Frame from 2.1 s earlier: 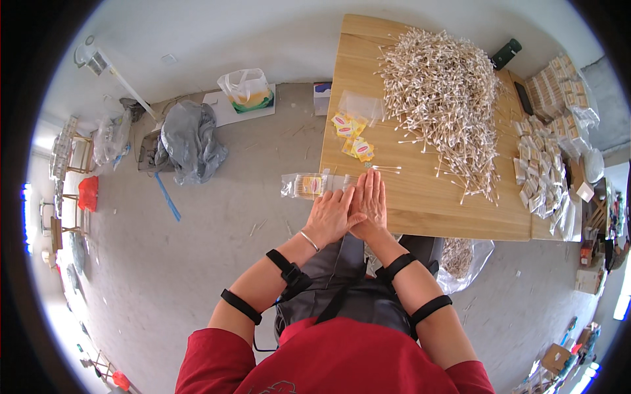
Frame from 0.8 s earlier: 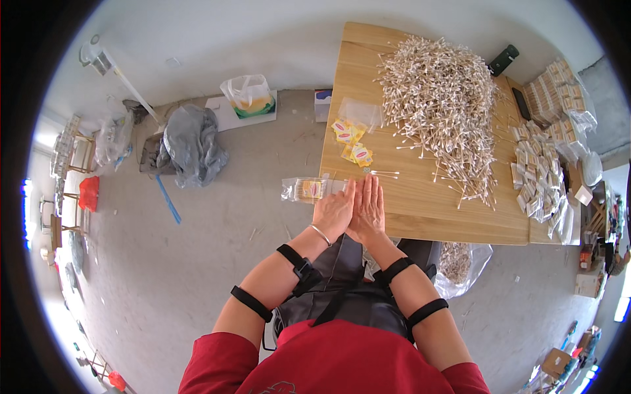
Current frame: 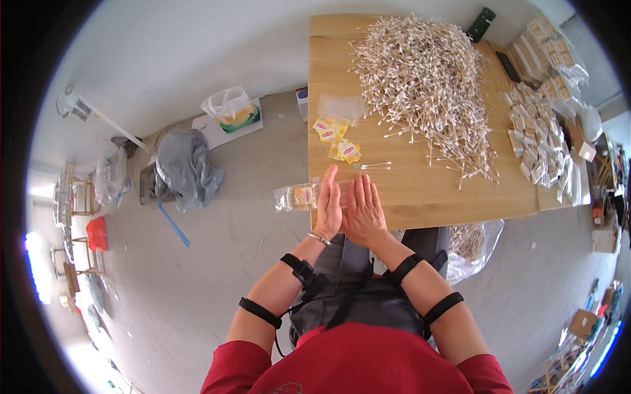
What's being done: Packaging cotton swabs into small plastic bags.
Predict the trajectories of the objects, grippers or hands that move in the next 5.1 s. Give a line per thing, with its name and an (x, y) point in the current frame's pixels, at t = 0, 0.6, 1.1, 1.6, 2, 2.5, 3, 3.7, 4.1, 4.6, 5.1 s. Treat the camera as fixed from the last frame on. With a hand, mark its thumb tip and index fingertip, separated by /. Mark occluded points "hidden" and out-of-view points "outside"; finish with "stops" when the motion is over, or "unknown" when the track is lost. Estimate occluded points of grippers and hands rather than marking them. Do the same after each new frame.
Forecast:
clear plastic swab bag with yellow label: (299, 197) (298, 198) (306, 197) (313, 196) (312, 197) (311, 195) (307, 198) (314, 196) (296, 198) stops
first bunch of cotton swabs: (343, 194) (339, 196) (340, 197) (326, 196) (323, 196) (319, 194) (309, 197) hidden hidden hidden hidden
second bunch of cotton swabs: hidden hidden hidden hidden hidden hidden hidden hidden hidden (450, 165) (401, 164)
right hand: (341, 212)/(354, 181) (340, 210)/(353, 182) (336, 213)/(349, 184) (324, 216)/(340, 183) (316, 215)/(334, 182) (318, 206)/(335, 176) (316, 187)/(325, 164) (331, 185)/(334, 158) (375, 184)/(371, 179) (448, 170)/(458, 164) (410, 171)/(412, 157)

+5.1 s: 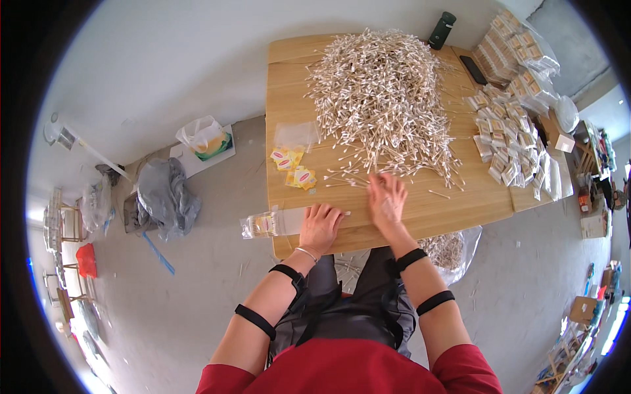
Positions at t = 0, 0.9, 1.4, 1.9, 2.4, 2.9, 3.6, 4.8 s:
second bunch of cotton swabs: (361, 183) (353, 201) (351, 204) (354, 206) (353, 207) (352, 206) (352, 205) (349, 210)
left hand: (341, 216)/(340, 214) (341, 214)/(341, 201) (339, 213)/(339, 207) (342, 215)/(342, 210) (340, 215)/(341, 210) (340, 214)/(341, 207) (339, 214)/(341, 208) (342, 218)/(341, 203)
right hand: (371, 190)/(372, 175) (373, 204)/(367, 188) (375, 195)/(370, 191) (368, 190)/(364, 184) (376, 225)/(369, 201) (389, 206)/(390, 200) (380, 199)/(379, 192) (384, 190)/(380, 182)

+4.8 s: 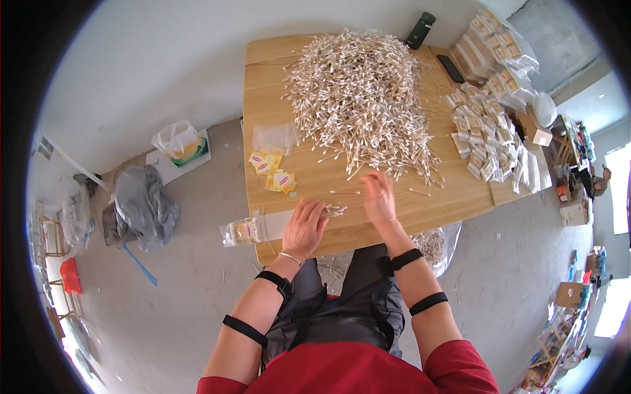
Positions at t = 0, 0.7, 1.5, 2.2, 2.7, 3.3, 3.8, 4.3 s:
second bunch of cotton swabs: (331, 211) (327, 203) (331, 204) (328, 207) (320, 209) (318, 216) stops
left hand: (324, 219)/(323, 204) (325, 218)/(319, 196) (326, 217)/(316, 190) (326, 219)/(317, 193) (310, 212)/(305, 189) (302, 210)/(298, 189) stops
right hand: (365, 189)/(361, 181) (337, 195)/(330, 189) (343, 187)/(343, 185) (359, 195)/(361, 181) (327, 207)/(334, 182) (315, 242)/(323, 207) (326, 228)/(322, 214) (319, 241)/(319, 211)

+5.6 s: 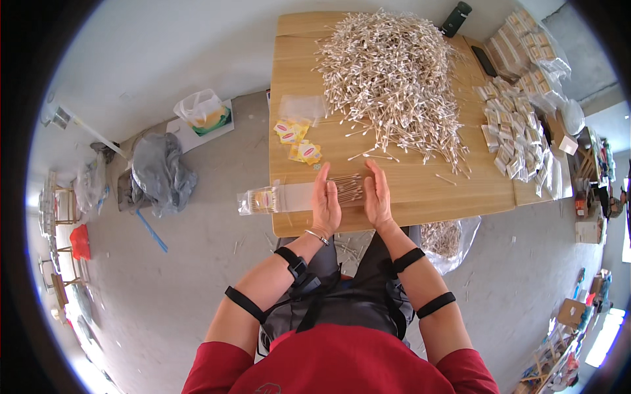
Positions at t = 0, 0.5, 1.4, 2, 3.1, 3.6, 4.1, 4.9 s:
left hand: (332, 181)/(327, 165) (318, 174)/(321, 159) (327, 186)/(325, 164) (341, 206)/(332, 174) (343, 205)/(334, 171) (343, 204)/(333, 174) (342, 205)/(335, 192) (344, 206)/(334, 176)
right hand: (358, 185)/(363, 164) (348, 196)/(361, 162) (334, 217)/(346, 181) (358, 186)/(359, 183) (360, 188)/(357, 186) (362, 184)/(358, 180) (453, 223)/(453, 219) (359, 190)/(354, 187)

